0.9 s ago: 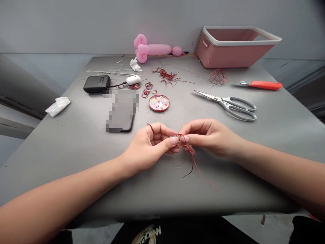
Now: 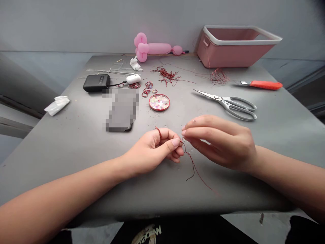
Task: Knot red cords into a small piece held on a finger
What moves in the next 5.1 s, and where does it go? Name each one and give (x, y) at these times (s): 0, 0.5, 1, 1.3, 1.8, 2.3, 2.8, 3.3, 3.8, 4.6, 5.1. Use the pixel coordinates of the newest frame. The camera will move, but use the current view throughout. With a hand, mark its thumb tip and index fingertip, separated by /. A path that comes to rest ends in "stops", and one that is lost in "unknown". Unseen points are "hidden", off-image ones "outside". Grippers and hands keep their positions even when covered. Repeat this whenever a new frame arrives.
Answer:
red knotted cord piece with bead: (183, 144) (183, 146) (185, 153) (185, 147) (186, 149) (189, 150) (183, 139) (183, 147) (184, 147) (184, 149) (182, 147)
left hand: (190, 142)/(180, 148) (187, 146)/(180, 150) (191, 159)/(180, 162) (186, 148)/(185, 155) (184, 153)/(188, 159) (185, 153)/(188, 156) (175, 142)/(185, 147) (181, 149)/(177, 149) (179, 147)/(178, 147) (181, 152)/(181, 159) (178, 149)/(176, 157)
right hand: (191, 138)/(184, 140) (187, 143)/(185, 148) (196, 151)/(184, 159) (190, 138)/(185, 138) (194, 155)/(193, 166) (198, 157)/(198, 168) (190, 148)/(186, 144) (186, 150)/(186, 150) (187, 150)/(188, 152) (189, 149)/(190, 153) (185, 150)/(184, 153)

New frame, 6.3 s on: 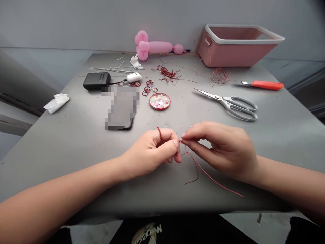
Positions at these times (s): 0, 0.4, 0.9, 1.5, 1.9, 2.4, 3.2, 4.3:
red knotted cord piece with bead: (183, 144) (183, 151) (185, 157) (184, 146) (186, 143) (181, 138) (185, 139) (189, 149)
left hand: (180, 143)/(177, 155) (179, 151)/(175, 161) (181, 158)/(173, 165) (176, 148)/(176, 159) (183, 148)/(183, 150) (183, 137)/(172, 128) (189, 147)/(179, 144) (187, 148)/(184, 151)
right hand: (188, 139)/(185, 145) (185, 151)/(186, 158) (200, 147)/(185, 159) (184, 142)/(182, 141) (186, 150)/(185, 147) (180, 149)/(180, 142) (189, 139)/(189, 138) (193, 152)/(194, 152)

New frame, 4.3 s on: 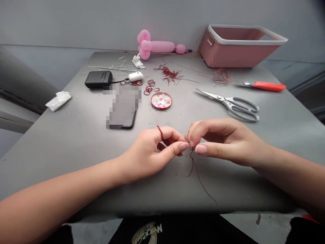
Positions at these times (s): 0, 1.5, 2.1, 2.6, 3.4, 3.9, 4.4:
red knotted cord piece with bead: (191, 148) (189, 141) (185, 145) (186, 148) (187, 145) (187, 146) (183, 141)
left hand: (188, 147)/(185, 150) (191, 145)/(185, 142) (187, 141)/(181, 142) (189, 149)/(184, 157) (185, 144)/(183, 150) (184, 149)/(182, 156) (179, 146)/(180, 147)
right hand: (195, 151)/(196, 151) (189, 144)/(190, 147) (189, 141)/(186, 147) (195, 144)/(186, 151) (187, 147)/(189, 149) (189, 148)/(188, 151) (190, 141)/(189, 146)

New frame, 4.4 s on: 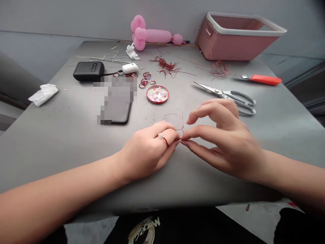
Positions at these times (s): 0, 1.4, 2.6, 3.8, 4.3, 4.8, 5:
red knotted cord piece with bead: (181, 136) (187, 154) (186, 143) (183, 140) (181, 131) stops
left hand: (176, 141)/(177, 142) (183, 147)/(186, 151) (187, 150)/(183, 145) (179, 141)/(182, 147) (176, 133)/(183, 134) (174, 134)/(183, 131) (177, 139)/(185, 134)
right hand: (187, 136)/(186, 141) (186, 161)/(191, 160) (190, 136)/(196, 148) (194, 139)/(187, 147) (188, 136)/(184, 142) (187, 136)/(185, 145) (189, 138)/(187, 148)

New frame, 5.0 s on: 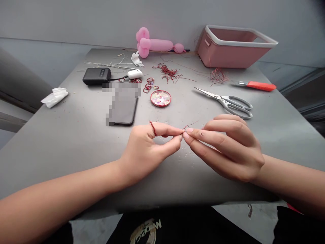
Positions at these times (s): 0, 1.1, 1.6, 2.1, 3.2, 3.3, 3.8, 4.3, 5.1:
red knotted cord piece with bead: (184, 131) (185, 131) (187, 140) (188, 136) (187, 135) (187, 134) (184, 143) (186, 143) (186, 143)
left hand: (180, 139)/(187, 134) (181, 134)/(184, 135) (186, 138)/(185, 137) (188, 139)/(186, 132) (190, 136)/(184, 134) (191, 132)/(183, 131) (186, 137)/(182, 141) (196, 141)/(182, 144) (191, 137)/(181, 143)
right hand: (191, 138)/(190, 147) (193, 141)/(188, 144) (188, 140)/(186, 145) (189, 137)/(193, 141) (188, 137)/(185, 141) (190, 134)/(186, 139) (186, 144)/(190, 148) (189, 144)/(187, 147) (195, 142)/(188, 147)

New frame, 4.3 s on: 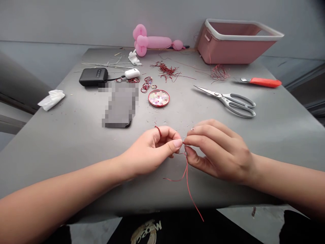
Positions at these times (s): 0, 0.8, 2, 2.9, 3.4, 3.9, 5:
red knotted cord piece with bead: (184, 146) (183, 146) (182, 140) (183, 143) (183, 140) (187, 139) (186, 145)
left hand: (193, 144)/(180, 147) (188, 140)/(178, 146) (181, 138)/(176, 142) (179, 146)/(184, 148) (183, 142)/(183, 146) (180, 144)/(184, 145) (180, 145)/(180, 148)
right hand: (186, 147)/(184, 150) (193, 145)/(185, 151) (187, 139)/(187, 140) (194, 139)/(183, 148) (192, 139)/(189, 149) (190, 145)/(188, 143) (191, 144)/(188, 151)

